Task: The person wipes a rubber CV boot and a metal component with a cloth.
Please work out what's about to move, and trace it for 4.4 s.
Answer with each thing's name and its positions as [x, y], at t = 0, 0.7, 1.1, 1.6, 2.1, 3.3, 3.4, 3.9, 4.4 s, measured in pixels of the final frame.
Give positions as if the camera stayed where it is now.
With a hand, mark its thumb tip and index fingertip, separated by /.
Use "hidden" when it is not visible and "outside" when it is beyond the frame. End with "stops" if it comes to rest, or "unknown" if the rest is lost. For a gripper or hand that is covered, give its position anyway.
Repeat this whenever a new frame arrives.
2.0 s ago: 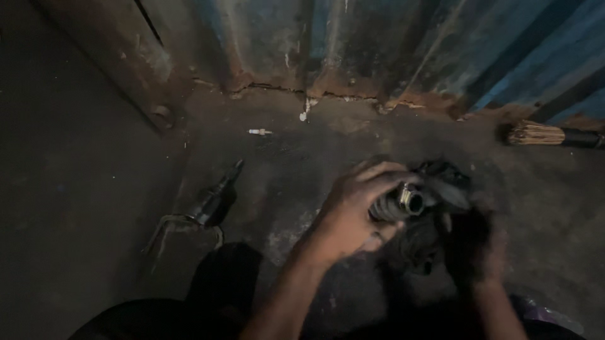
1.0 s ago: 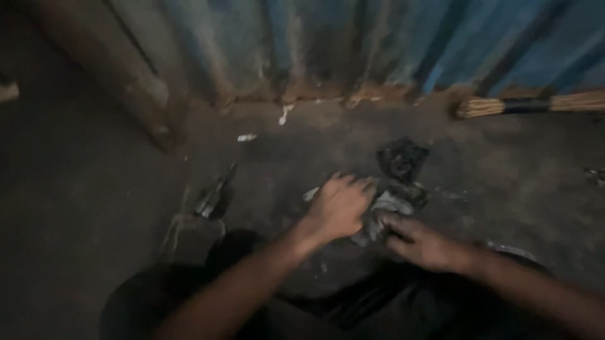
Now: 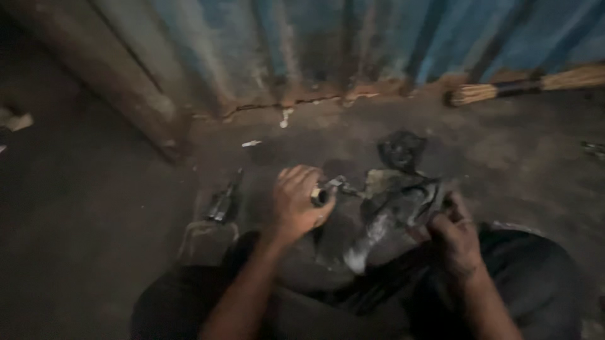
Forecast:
ribbed rubber CV boot with metal clamps: [320, 197] [343, 202] [341, 229] [352, 225] [333, 193] [327, 193] [327, 192] [345, 196] [351, 203]
greasy gray wiping cloth: [397, 217] [375, 212] [368, 219] [403, 197] [354, 227] [348, 230] [343, 231] [341, 240] [342, 249]
left hand: [330, 192]/[321, 176] [349, 215]/[350, 179] [349, 217]/[355, 188] [344, 201]/[330, 207] [312, 174]/[328, 180] [297, 164]/[318, 162] [301, 161]/[324, 166] [350, 183]/[333, 170] [359, 194]/[341, 173]
right hand: [439, 215]/[433, 198] [366, 209]/[370, 180] [361, 211]/[365, 196] [436, 189]/[420, 183] [369, 235]/[365, 214] [370, 233]/[369, 217] [367, 232]/[368, 216] [347, 236]/[345, 217] [349, 234]/[351, 233]

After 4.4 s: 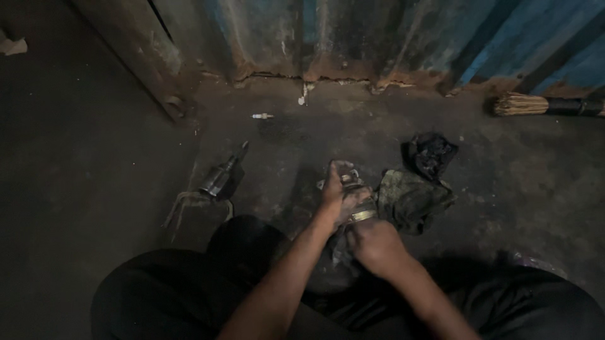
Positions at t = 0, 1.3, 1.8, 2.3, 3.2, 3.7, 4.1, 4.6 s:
ribbed rubber CV boot with metal clamps: [356, 200] [396, 193] [392, 217] [335, 159] [352, 168] [358, 173] stops
greasy gray wiping cloth: [340, 250] [350, 260] [353, 286] [386, 230] [408, 228] [428, 195] [412, 195] [405, 202]
left hand: [367, 192]/[350, 166] [365, 179]/[380, 172] [371, 202]/[393, 189] [297, 141]/[343, 141] [318, 153]/[360, 155] [328, 154]/[371, 159] [330, 157]/[371, 162] [335, 159]/[371, 166]
right hand: [351, 236]/[353, 234] [395, 237]/[394, 225] [400, 271]/[393, 250] [436, 233]/[422, 244] [455, 225]/[446, 219] [470, 186]/[467, 181] [438, 178]/[447, 170] [423, 176]/[427, 171]

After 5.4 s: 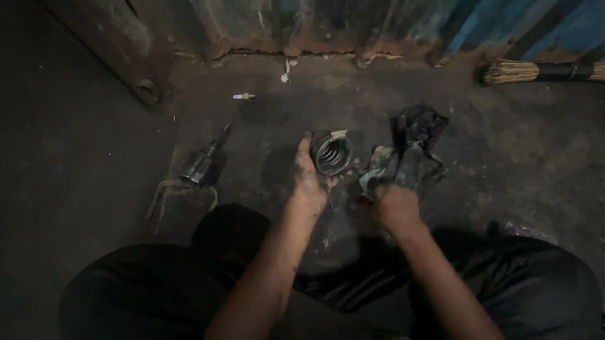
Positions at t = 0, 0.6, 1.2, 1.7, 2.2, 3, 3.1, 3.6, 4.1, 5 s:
ribbed rubber CV boot with metal clamps: [331, 152] [337, 155] [346, 161] [356, 164] [367, 159] [360, 156] [362, 156] [360, 167] [356, 169] [339, 157]
greasy gray wiping cloth: [395, 172] [374, 177] [366, 174] [356, 196] [358, 199] [360, 205] [353, 201] hidden hidden [369, 178]
left hand: [304, 133]/[343, 139] [310, 137]/[345, 139] [345, 146]/[322, 146] [362, 153]/[344, 140] [350, 138]/[370, 142] [348, 140]/[355, 140] [350, 140]/[363, 138] [351, 156]/[367, 151] [358, 147]/[361, 145] [309, 141]/[328, 137]
right hand: [370, 207]/[383, 199] [395, 165]/[395, 159] [362, 211]/[357, 199] [363, 206]/[362, 198] [371, 204]/[367, 206] [364, 176]/[361, 188] [361, 179]/[356, 182] [367, 199]/[365, 208] [357, 199]/[352, 202] [386, 174]/[392, 155]

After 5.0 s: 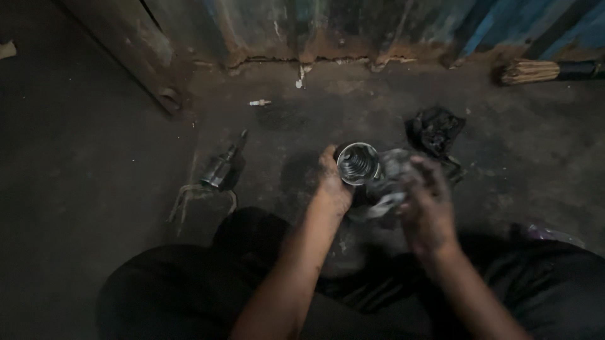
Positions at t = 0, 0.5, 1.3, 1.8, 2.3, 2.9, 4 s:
ribbed rubber CV boot with metal clamps: [356, 163] [360, 166] [369, 163] [369, 163] [364, 162] [363, 163] [369, 162]
greasy gray wiping cloth: [388, 184] [414, 195] [385, 207] [381, 201] [397, 194] [369, 185] [380, 168]
left hand: [326, 148]/[345, 144] [338, 144]/[354, 143] [347, 143]/[364, 143] [352, 145]/[366, 142] [345, 145]/[360, 143] [344, 146]/[362, 148] [343, 147]/[366, 145]
right hand: [405, 180]/[410, 161] [449, 169]/[468, 152] [388, 190]/[390, 173] [377, 202]/[381, 172] [369, 214]/[375, 174] [367, 197]/[375, 172] [371, 188]/[375, 173]

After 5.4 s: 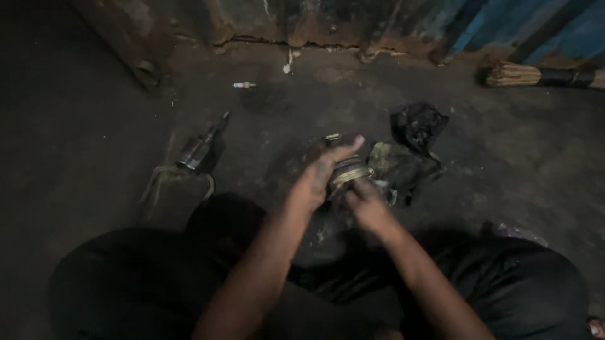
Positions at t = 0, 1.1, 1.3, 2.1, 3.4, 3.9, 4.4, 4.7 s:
ribbed rubber CV boot with metal clamps: [345, 167] [349, 159] [364, 158] [345, 149] [285, 127] [328, 142] [292, 124] [299, 125]
greasy gray wiping cloth: [354, 196] [341, 210] [351, 208] [349, 190] [362, 182] [355, 174] [351, 170] [351, 170]
left hand: [352, 145]/[362, 152] [346, 144]/[356, 150] [357, 146]/[359, 137] [347, 135]/[340, 128] [249, 105]/[277, 101] [296, 104]/[326, 120] [247, 96]/[287, 104] [258, 93]/[293, 105]
right hand: [346, 194]/[341, 177] [353, 192]/[346, 179] [371, 186]/[366, 170] [348, 196]/[351, 172] [376, 185]/[384, 166] [372, 168]/[370, 155] [331, 164]/[324, 149] [332, 158]/[330, 149]

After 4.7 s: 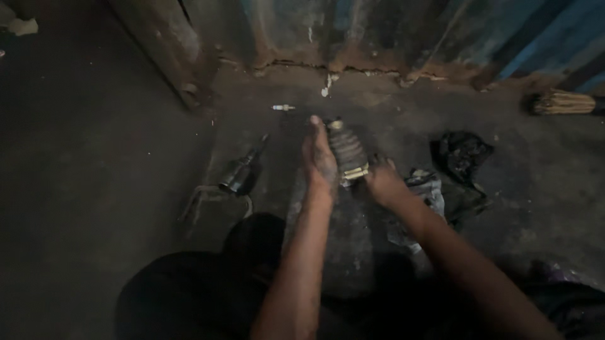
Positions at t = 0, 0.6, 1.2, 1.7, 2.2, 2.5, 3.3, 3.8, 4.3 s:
ribbed rubber CV boot with metal clamps: [347, 151] [359, 154] [376, 180] [377, 177] [380, 171] [380, 171] [376, 169] [377, 171] [374, 174]
flat metal strip: [367, 172] [387, 158] [400, 180] [400, 185] [393, 181] [415, 175] [401, 175] [399, 186] [394, 194]
left hand: [311, 119]/[341, 131] [326, 118]/[351, 133] [371, 145]/[385, 156] [371, 144]/[385, 155] [367, 139]/[370, 144] [364, 136]/[375, 146] [360, 139]/[367, 142] [363, 140]/[370, 147] [383, 141]/[371, 149]
right hand: [367, 180]/[365, 171] [402, 179]/[394, 156] [412, 175]/[411, 178] [413, 180]/[414, 189] [402, 187]/[399, 190] [431, 171]/[432, 181] [408, 179]/[410, 181] [410, 184]/[413, 184] [392, 192]/[412, 192]

